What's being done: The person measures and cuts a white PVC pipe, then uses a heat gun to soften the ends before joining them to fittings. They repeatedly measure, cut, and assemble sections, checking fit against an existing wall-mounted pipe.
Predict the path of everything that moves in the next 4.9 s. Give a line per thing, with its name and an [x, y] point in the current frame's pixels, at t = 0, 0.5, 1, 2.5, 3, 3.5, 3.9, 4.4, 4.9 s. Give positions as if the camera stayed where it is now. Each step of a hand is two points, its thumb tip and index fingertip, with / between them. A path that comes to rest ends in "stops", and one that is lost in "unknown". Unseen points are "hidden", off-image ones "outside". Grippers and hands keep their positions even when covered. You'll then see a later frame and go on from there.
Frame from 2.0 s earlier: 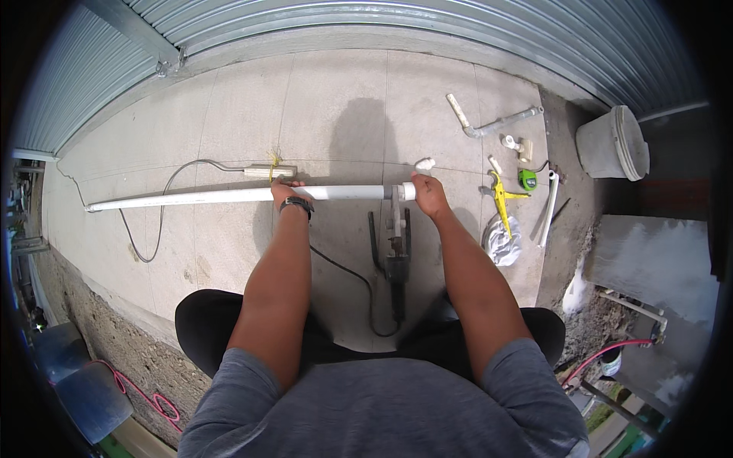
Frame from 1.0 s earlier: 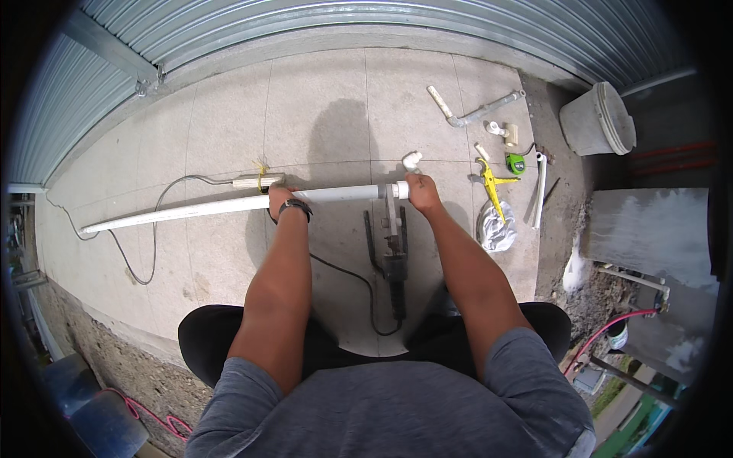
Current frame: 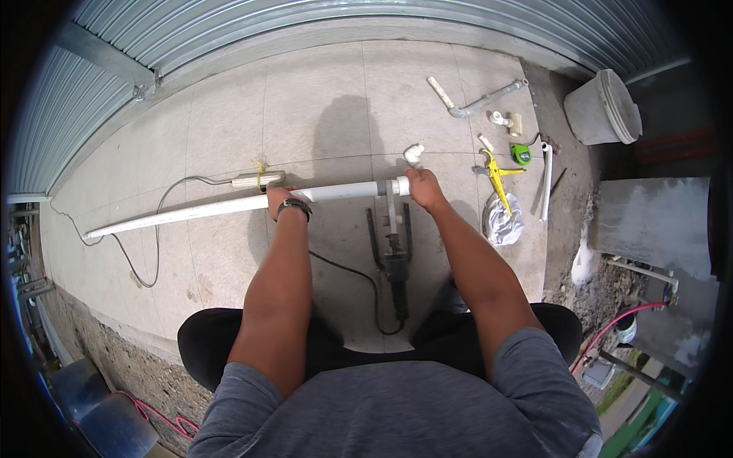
left hand: [272, 186]/[283, 190] [274, 185]/[283, 189] [276, 187]/[282, 189] [279, 185]/[281, 191] [278, 185]/[281, 191] [277, 182]/[280, 192] [275, 184]/[280, 192] [249, 188]/[264, 192] [265, 185]/[269, 189]

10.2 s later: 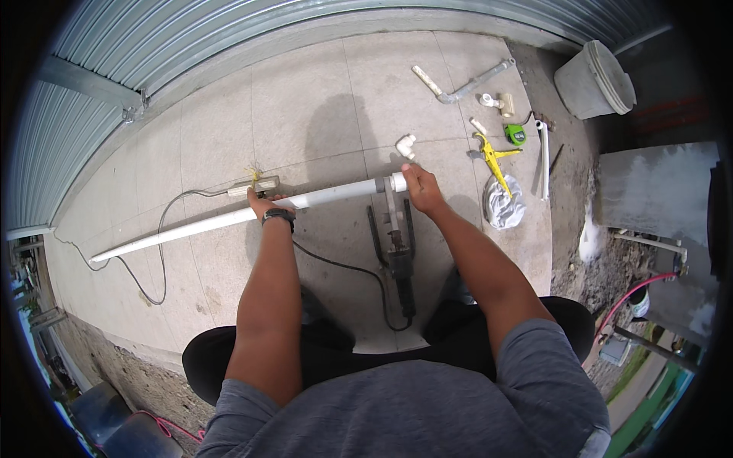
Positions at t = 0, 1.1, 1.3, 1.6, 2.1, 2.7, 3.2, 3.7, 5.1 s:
left hand: [253, 192]/[268, 198] [268, 188]/[267, 193] [267, 187]/[266, 193] [263, 186]/[263, 196] [252, 188]/[263, 197] [248, 188]/[261, 195] [257, 193]/[261, 197] [259, 192]/[260, 197] [252, 195]/[259, 197]

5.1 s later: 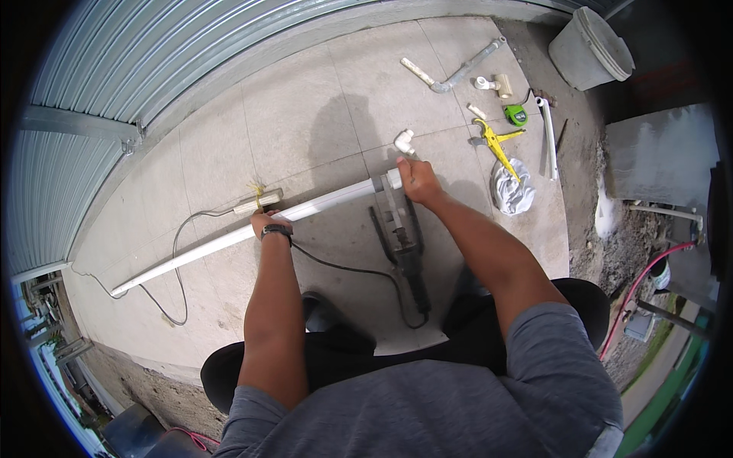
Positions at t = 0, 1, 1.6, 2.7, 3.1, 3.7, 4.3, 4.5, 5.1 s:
left hand: [259, 209]/[266, 210] [261, 209]/[261, 217] [246, 211]/[261, 215] [260, 208]/[261, 215] [254, 209]/[260, 218] [260, 207]/[266, 212] [257, 208]/[262, 219] [256, 209]/[262, 218] [344, 186]/[335, 200]

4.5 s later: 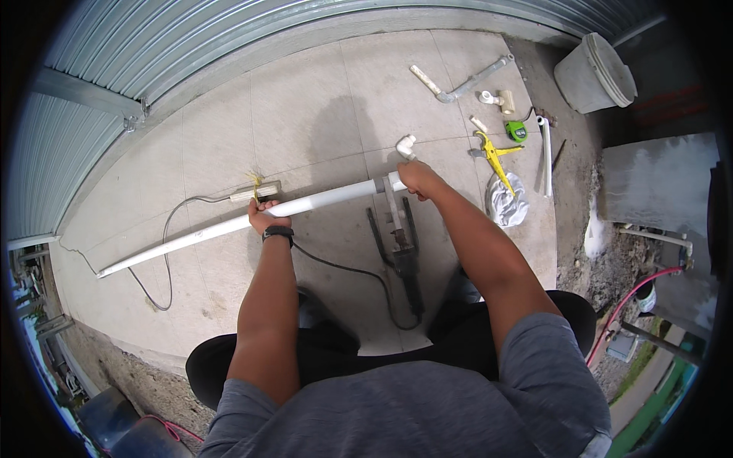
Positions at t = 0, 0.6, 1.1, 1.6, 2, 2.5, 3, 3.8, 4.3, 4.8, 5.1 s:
white pipe coupling fitting: [397, 181] [404, 178] [398, 179] [397, 180] [398, 180] [396, 171] stops
left hand: [252, 199]/[258, 208] [344, 184]/[332, 197] [329, 215]/[321, 204] [324, 208]/[318, 203] [323, 206]/[320, 201] [315, 194]/[313, 192] [326, 197]/[315, 192] [341, 191]/[330, 187] [341, 196]/[329, 182] [334, 200]/[323, 183] [328, 201]/[322, 187]
right hand: [400, 165]/[404, 182] [405, 157]/[413, 177] [399, 164]/[406, 176] [402, 161]/[404, 174] [400, 159]/[408, 174] [398, 151]/[406, 169] [395, 149]/[403, 170] [395, 162]/[393, 161] [395, 154]/[398, 165] [398, 164]/[398, 162] [400, 165]/[398, 161]

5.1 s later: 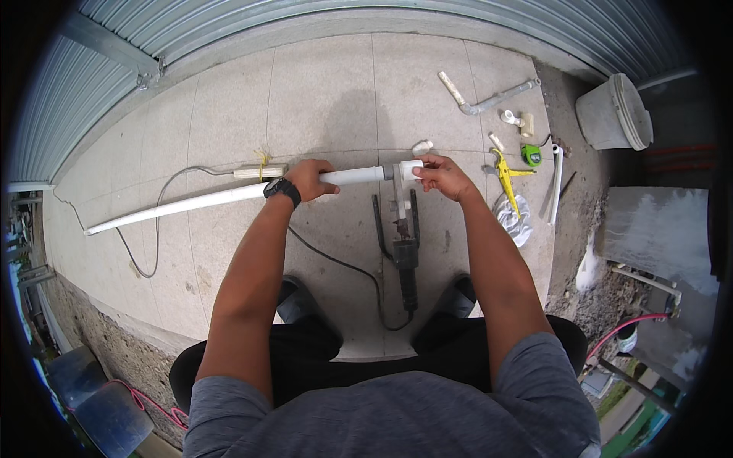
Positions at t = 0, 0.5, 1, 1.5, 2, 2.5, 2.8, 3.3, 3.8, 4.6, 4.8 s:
long white pipe: [243, 194] [236, 183] [244, 176] [247, 173] [244, 171] [247, 176] [247, 181] [249, 182] [247, 182] [241, 179] [241, 180]
white pipe coupling fitting: [411, 169] [414, 171] [418, 147] [406, 143] [412, 140] [410, 148] [409, 154] [414, 150] [412, 152] [408, 148] [409, 147]
left hand: [335, 193]/[330, 177] [325, 180]/[320, 164] [338, 169]/[331, 156] [342, 166]/[335, 152] [354, 158]/[343, 152] [362, 167]/[351, 155] [363, 173]/[351, 158] [370, 171]/[355, 150] stops
right hand: [414, 169]/[411, 165] [417, 154]/[422, 178] [424, 137]/[420, 150] [412, 130]/[405, 141] [418, 123]/[414, 139] [419, 130]/[417, 147] [416, 134]/[414, 152] [420, 130]/[416, 153] [417, 131]/[415, 155] [414, 127]/[411, 147] [414, 125]/[412, 147]

